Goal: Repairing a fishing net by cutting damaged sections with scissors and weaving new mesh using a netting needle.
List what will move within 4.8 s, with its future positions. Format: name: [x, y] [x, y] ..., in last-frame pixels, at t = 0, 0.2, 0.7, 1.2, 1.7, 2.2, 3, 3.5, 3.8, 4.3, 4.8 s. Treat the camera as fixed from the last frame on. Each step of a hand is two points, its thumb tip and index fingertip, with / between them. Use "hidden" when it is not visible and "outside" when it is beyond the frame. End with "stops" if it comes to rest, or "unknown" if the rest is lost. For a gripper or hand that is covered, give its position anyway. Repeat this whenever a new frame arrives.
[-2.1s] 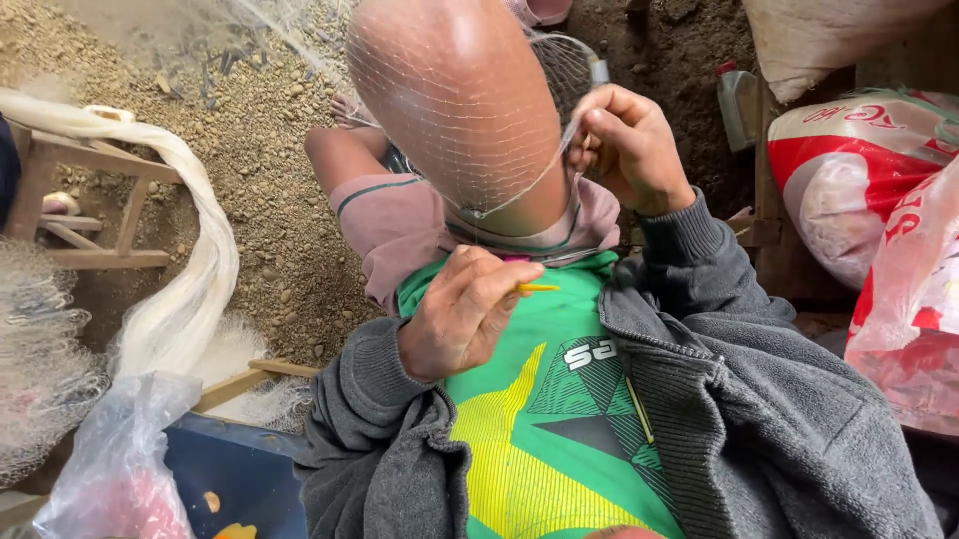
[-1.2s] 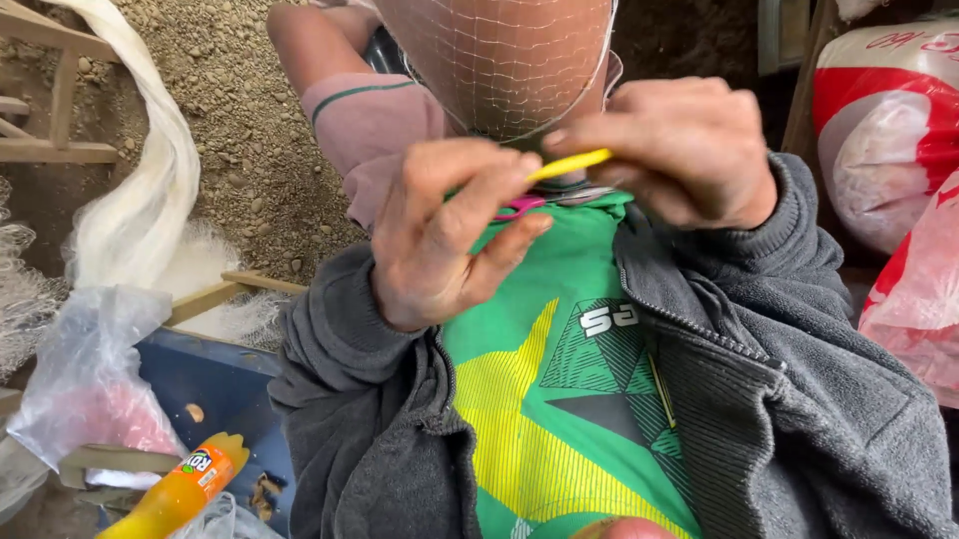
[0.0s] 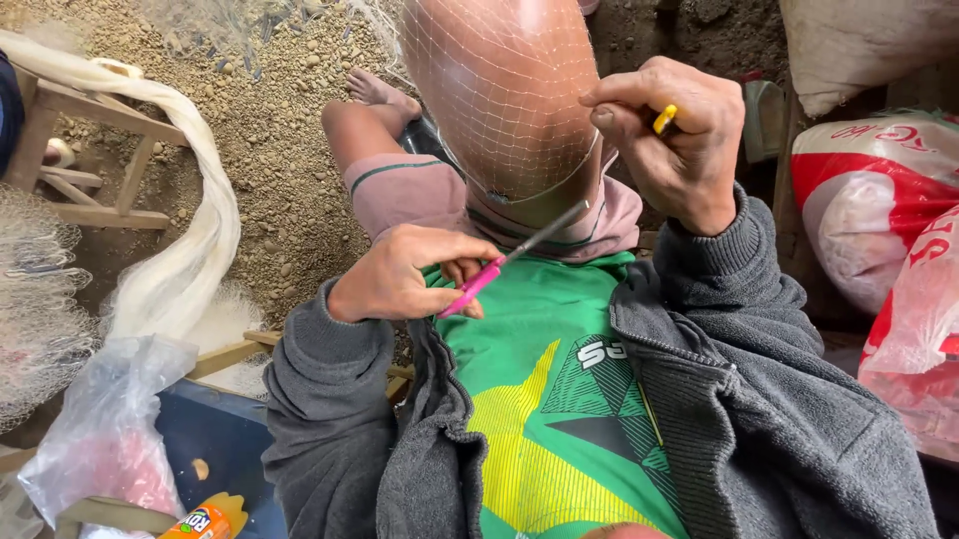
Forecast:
yellow netting needle: [664, 118] [679, 123] [682, 128] [677, 132] [667, 82] [626, 89] [656, 88] [654, 91] [692, 64] [761, 42] [639, 248]
pink-handled scissors: [502, 262] [507, 202] [520, 165] [517, 169] [497, 200] [499, 186] [522, 170] [520, 163] [520, 225] [529, 276] [527, 260]
left hand: [483, 306]/[499, 257] [504, 264]/[505, 203] [523, 229]/[514, 168] [521, 225]/[510, 171] [497, 253]/[498, 195] [498, 238]/[506, 192] [523, 228]/[522, 175] [521, 222]/[518, 172] [515, 264]/[515, 216] [525, 283]/[520, 273] [511, 272]/[531, 257]
right hand: [592, 105]/[591, 102] [605, 102]/[597, 95] [611, 109]/[599, 106] [606, 112]/[597, 110] [586, 93]/[598, 56] [564, 56]/[568, 55] [587, 58]/[589, 62] [586, 62]/[588, 67] [636, 42]/[633, 58] [740, 33]/[717, 34] [634, 261]/[566, 251]

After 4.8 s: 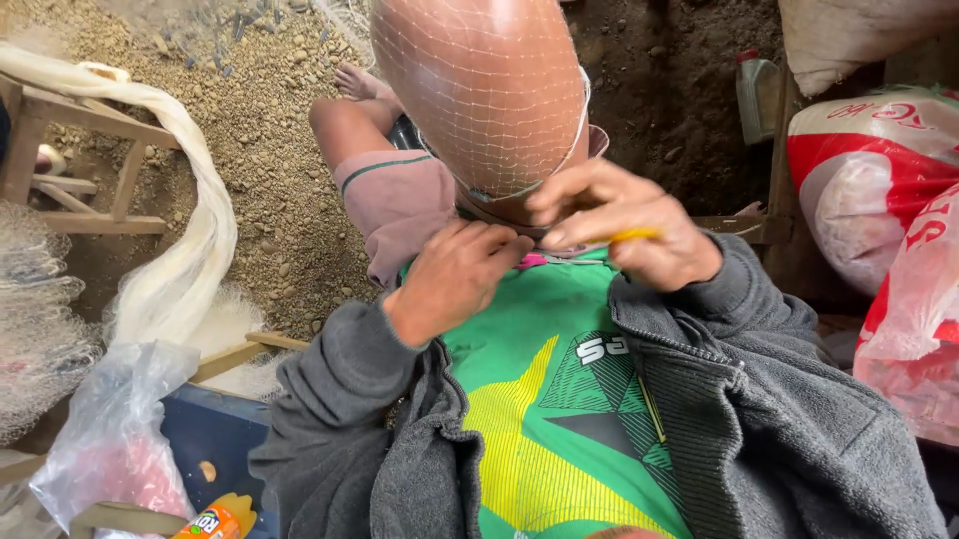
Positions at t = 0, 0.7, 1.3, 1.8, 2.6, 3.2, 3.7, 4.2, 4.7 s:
yellow netting needle: [626, 235] [460, 262] [404, 172] [373, 205] [375, 210] [508, 264] [532, 251] [432, 292] [369, 276]
pink-handled scissors: [533, 260] [533, 260] [533, 260] [533, 260] [533, 260] [533, 260] [522, 262] [475, 274] [400, 248]
white mesh fishing net: [487, 102] [487, 102] [490, 99] [490, 93] [468, 93] [456, 86] [456, 86] [456, 86] [442, 66]
left hand: [503, 261]/[523, 246] [479, 257]/[491, 255] [421, 141]/[440, 147] [359, 171]/[378, 175] [364, 175]/[379, 173] [489, 253]/[519, 232] [525, 260]/[519, 248] [476, 310]/[477, 272] [437, 294]/[426, 244]
right hand: [621, 249]/[554, 240] [551, 259]/[514, 209] [580, 51]/[585, 34] outside [632, 23]/[620, 13] [595, 141]/[598, 135] [581, 155]/[583, 144] [560, 214]/[522, 171] [511, 251]/[470, 149]

